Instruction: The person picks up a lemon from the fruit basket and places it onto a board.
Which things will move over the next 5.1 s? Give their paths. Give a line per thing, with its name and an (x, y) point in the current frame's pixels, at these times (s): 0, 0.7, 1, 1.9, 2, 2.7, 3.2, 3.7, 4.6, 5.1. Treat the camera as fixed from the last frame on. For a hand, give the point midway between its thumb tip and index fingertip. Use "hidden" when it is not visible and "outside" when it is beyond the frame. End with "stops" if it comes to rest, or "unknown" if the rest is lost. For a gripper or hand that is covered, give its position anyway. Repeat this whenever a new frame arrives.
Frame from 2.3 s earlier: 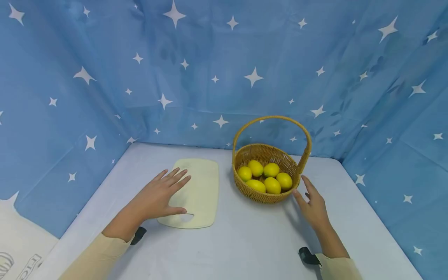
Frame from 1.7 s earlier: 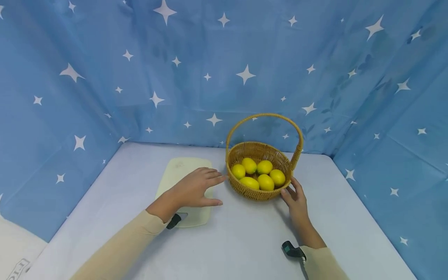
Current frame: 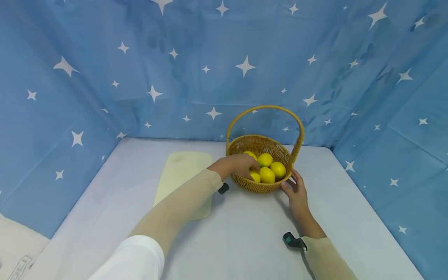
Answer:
yellow lemon: (253, 177) (252, 172) (252, 170) (215, 164) (211, 164) stops
left hand: (261, 178) (261, 172) (260, 170) (218, 166) (215, 165) (212, 164) (212, 163) (212, 164) (224, 168) (247, 171)

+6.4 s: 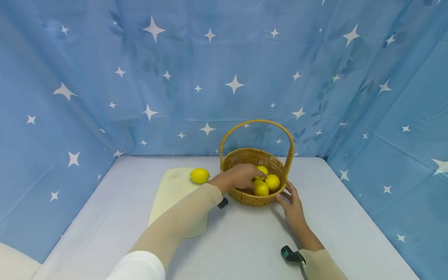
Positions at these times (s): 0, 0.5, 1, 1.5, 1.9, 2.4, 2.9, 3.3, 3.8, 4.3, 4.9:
yellow lemon: (260, 188) (261, 188) (262, 188) (258, 184) (252, 181) (240, 178) (220, 183) (205, 185) (192, 187) (180, 185) (175, 177)
left hand: (265, 184) (266, 189) (266, 190) (262, 187) (257, 183) (245, 181) (224, 185) (209, 187) (197, 190) (185, 187) (179, 179)

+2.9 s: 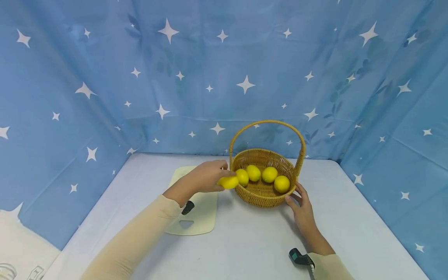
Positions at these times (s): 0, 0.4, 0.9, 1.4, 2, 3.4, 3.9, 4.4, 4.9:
yellow lemon: (229, 182) (215, 184) (202, 185) (190, 183) (185, 175) stops
left hand: (233, 185) (218, 186) (206, 188) (195, 185) (189, 177) (190, 173) (190, 174) (191, 174) (202, 177)

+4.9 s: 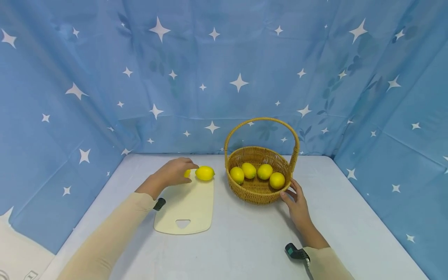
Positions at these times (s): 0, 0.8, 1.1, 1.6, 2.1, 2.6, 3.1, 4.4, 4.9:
left hand: (197, 176) (235, 181) (249, 181) (267, 182) (274, 183) (282, 177) (283, 179) (284, 187) (280, 186)

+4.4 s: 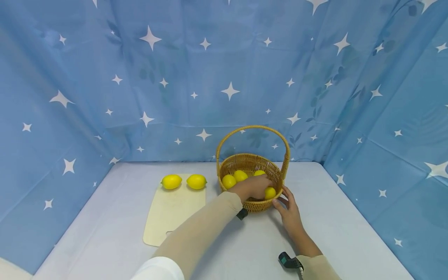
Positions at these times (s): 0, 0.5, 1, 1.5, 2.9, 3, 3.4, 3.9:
yellow lemon: (270, 192) (267, 192) (262, 190) (255, 189) (230, 185) (227, 185) (216, 189) (207, 194)
left hand: (276, 193) (272, 193) (268, 191) (260, 190) (232, 184) (230, 186) (220, 191) (210, 197)

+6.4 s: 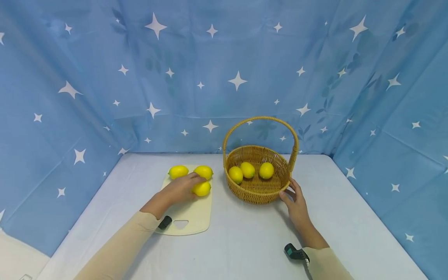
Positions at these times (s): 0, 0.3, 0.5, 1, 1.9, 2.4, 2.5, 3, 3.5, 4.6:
left hand: (205, 191) (205, 190) (205, 190) (207, 188) (211, 187) (228, 184) (232, 184) (247, 179) stops

